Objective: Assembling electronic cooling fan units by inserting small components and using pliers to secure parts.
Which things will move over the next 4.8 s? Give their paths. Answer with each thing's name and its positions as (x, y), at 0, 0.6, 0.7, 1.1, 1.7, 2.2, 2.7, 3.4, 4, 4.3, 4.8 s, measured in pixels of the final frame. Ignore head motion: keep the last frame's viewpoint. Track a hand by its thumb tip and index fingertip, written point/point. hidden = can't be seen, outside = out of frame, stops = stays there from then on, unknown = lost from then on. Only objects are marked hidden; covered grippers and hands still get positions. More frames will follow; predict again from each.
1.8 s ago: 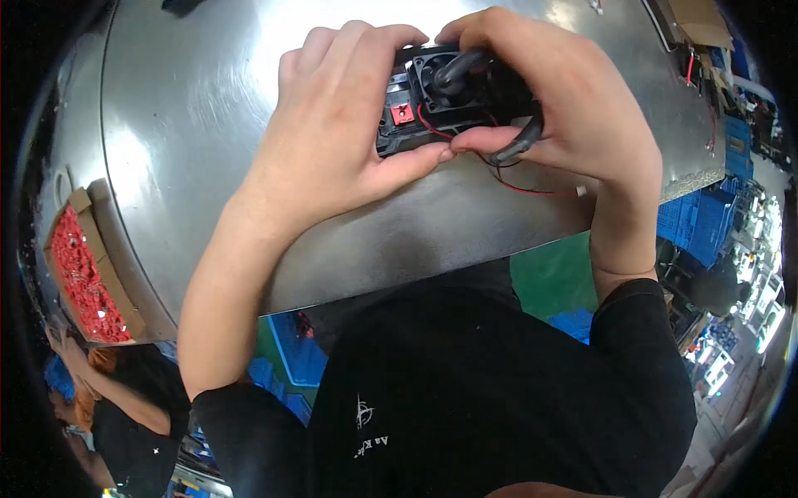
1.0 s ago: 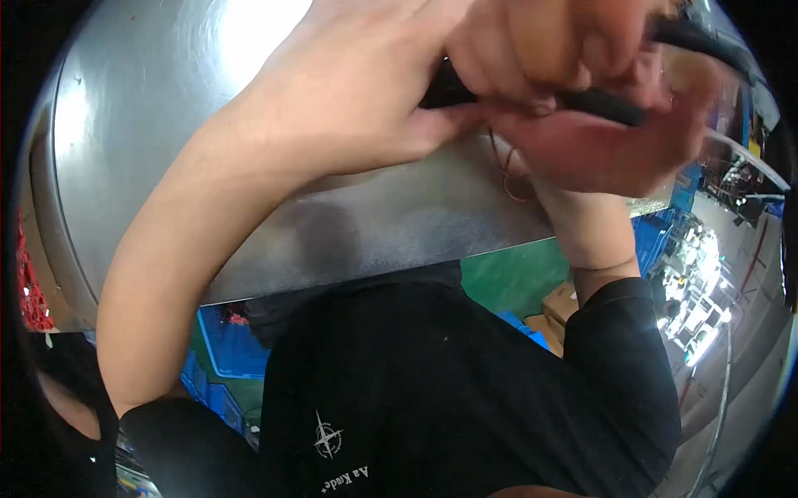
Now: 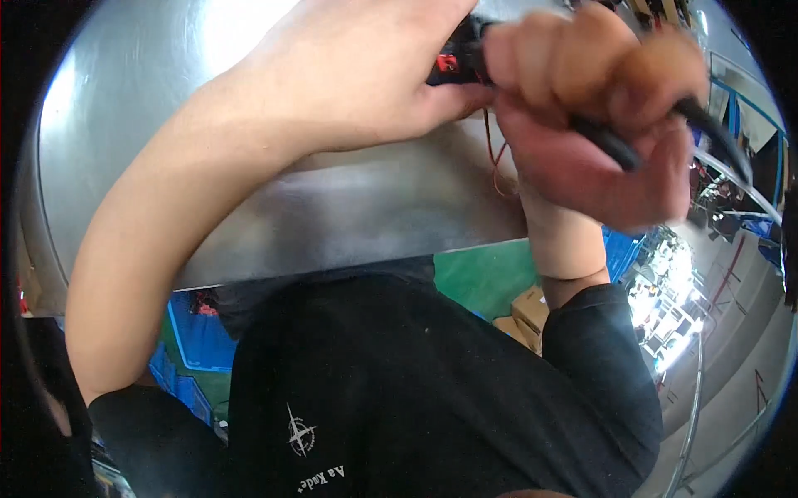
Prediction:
black dual-fan housing with red switch and wires: (489, 60) (455, 119) (467, 125) (461, 110) (464, 99) (481, 121) (484, 111) (508, 95) (509, 110) (486, 99) (458, 102)
black-handled cutting pliers: (605, 102) (591, 216) (602, 222) (594, 220) (577, 214) (597, 252) (605, 227) (625, 143) (645, 132) (605, 133) (592, 116)
left hand: (477, 92)/outside (441, 166)/(422, 50) (442, 165)/(423, 52) (424, 137)/(419, 46) (427, 124)/(422, 29) (444, 141)/(438, 44) (455, 129)/(451, 35) (483, 122)/(477, 28) (482, 147)/(471, 21) (472, 126)/(444, 8) (459, 158)/(402, 8)
right hand: (725, 247)/(658, 138) (712, 400)/(708, 303) (725, 396)/(710, 300) unknown

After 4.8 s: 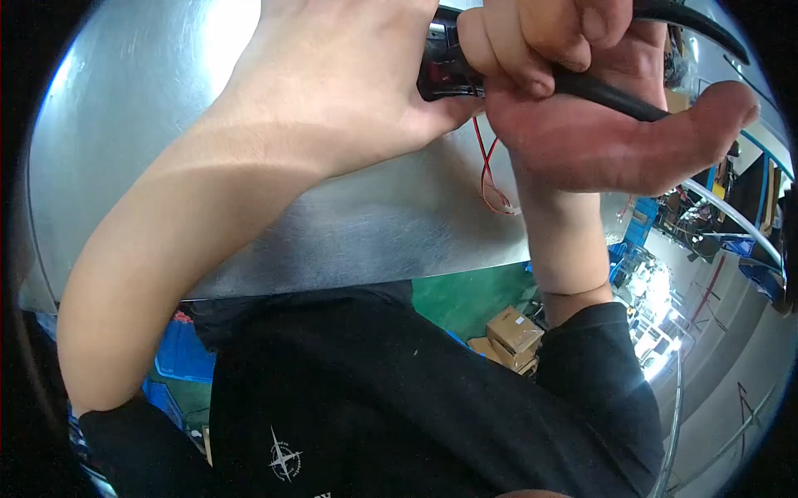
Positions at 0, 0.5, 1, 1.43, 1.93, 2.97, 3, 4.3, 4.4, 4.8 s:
black dual-fan housing with red switch and wires: (474, 65) (493, 93) (466, 104) (491, 88) (504, 101) (499, 110) (499, 109) (488, 89) (514, 81) (500, 158)
black-handled cutting pliers: (580, 52) (601, 48) (635, 67) (604, 46) (596, 96) (591, 63) (597, 61) (633, 34) (643, 63) (581, 95)
left hand: (471, 111)/outside (468, 113)/(446, 3) (458, 98)/(449, 7) (476, 119)/(441, 21) (485, 130)/(458, 31) (547, 123)/(479, 47) (539, 125)/(476, 47) (447, 111)/(481, 21) (454, 112)/(499, 23) (536, 101)/(530, 49)

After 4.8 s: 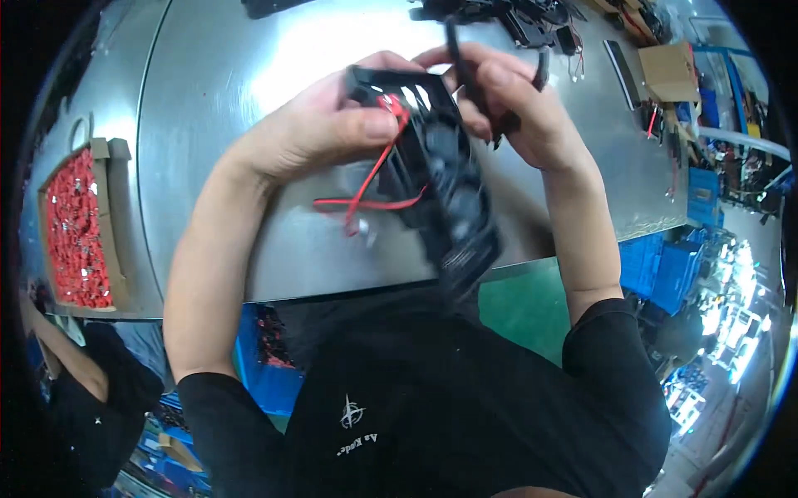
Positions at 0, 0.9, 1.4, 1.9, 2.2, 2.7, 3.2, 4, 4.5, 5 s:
black dual-fan housing with red switch and wires: (426, 168) (379, 140) (383, 130) (383, 131) (383, 130) (381, 129) (380, 130) (388, 123) (388, 117) (393, 121)
black-handled cutting pliers: (489, 90) (466, 104) (533, 92) (494, 98) (507, 92) (491, 90) (503, 95) (510, 64) (504, 52) (479, 41)
left hand: (408, 122)/(433, 78) (397, 181)/(417, 97) (423, 168)/(413, 91) (429, 169)/(429, 97) (431, 166)/(430, 92) (439, 164)/(429, 87) (435, 168)/(432, 82) (440, 166)/(392, 92) (434, 161)/(384, 103) (434, 165)/(388, 103)
right hand: (480, 76)/(438, 63) (442, 124)/(438, 111) (586, 42)/(486, 28) (596, 70)/(448, 49) (627, 86)/(464, 57) (618, 77)/(451, 60) (633, 94)/(470, 73) outside/(499, 35) outside/(487, 54) (516, 9)/(491, 74)

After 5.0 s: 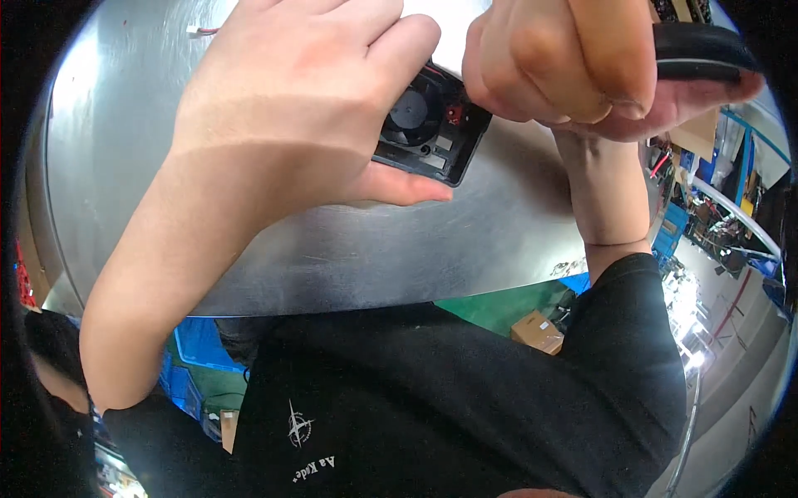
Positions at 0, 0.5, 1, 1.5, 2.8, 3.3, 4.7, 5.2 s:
black dual-fan housing with red switch and wires: (374, 97) (381, 103) (383, 113) (384, 82) (388, 86) (395, 85) (414, 68) (414, 80)
black-handled cutting pliers: (636, 60) (655, 71) (662, 75) (650, 131) (622, 127) (601, 124) (606, 101) (586, 124)
left hand: (420, 175)/(375, 68) (418, 173)/(413, 43) (429, 174)/(407, 46) (435, 150)/(412, 44) (443, 137)/(409, 52) (441, 139)/(403, 51) (463, 123)/(431, 27) (439, 162)/(416, 53)
right hand: (736, 80)/(623, 134) (668, 83)/(635, 161) (658, 135)/(626, 182) (764, 261)/(722, 96) (709, 275)/(686, 113) (716, 243)/(688, 73) (730, 229)/(682, 51) (731, 225)/(663, 55)

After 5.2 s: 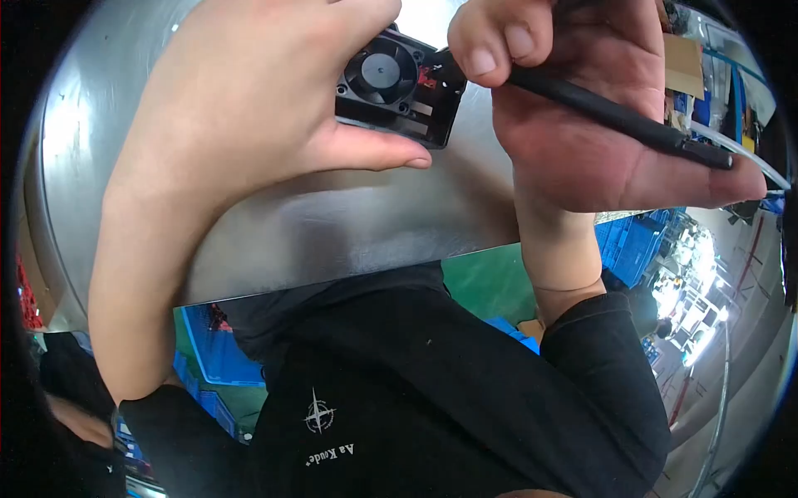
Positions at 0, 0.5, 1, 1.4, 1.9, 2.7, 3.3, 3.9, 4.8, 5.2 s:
black dual-fan housing with red switch and wires: (349, 65) (350, 63) (343, 67) (339, 71) (337, 71) (346, 68) (353, 73) (352, 77) (434, 1) (453, 51)
black-handled cutting pliers: (555, 68) (555, 57) (542, 54) (531, 64) (531, 63) (542, 30) (573, 46) (585, 68) (486, 11) (558, 69)
left hand: (398, 145)/(345, 36) (407, 143)/(329, 47) (398, 145)/(323, 55) (384, 144)/(339, 57) (382, 140)/(327, 43) (396, 145)/(337, 40) (399, 141)/(384, 15) (404, 137)/(376, 27) (434, 90)/outside (420, 121)/outside
right hand: (747, 163)/outside (760, 177)/outside (764, 167)/(601, 2) (768, 176)/(583, 28) unknown

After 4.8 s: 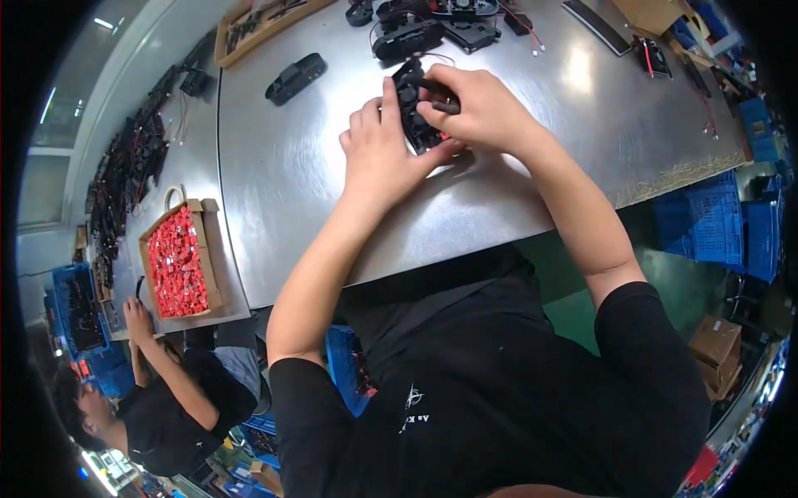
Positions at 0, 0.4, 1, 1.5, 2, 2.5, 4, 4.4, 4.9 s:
black dual-fan housing with red switch and wires: (418, 106) (421, 129) (451, 139) (451, 140) (445, 139) (431, 144) (430, 150) (444, 136) (405, 174)
black-handled cutting pliers: (439, 97) (451, 108) (473, 106) (445, 109) (417, 117) (414, 118) (388, 98) (462, 78) (480, 120)
left hand: (450, 150)/(383, 84) (442, 169)/(417, 79) (442, 165)/(424, 115) (453, 157)/(431, 107) (445, 157)/(421, 104) (437, 150)/(417, 114) (426, 170)/(391, 122) (437, 155)/(407, 114) (432, 164)/(379, 100)
right hand: (429, 103)/(431, 88) (439, 114)/(427, 119) (519, 31)/(448, 45) (505, 24)/(408, 78) (465, 29)/(391, 105) (449, 37)/(396, 112) (370, 172)/(400, 179) (443, 96)/(446, 81) (451, 127)/(468, 112)

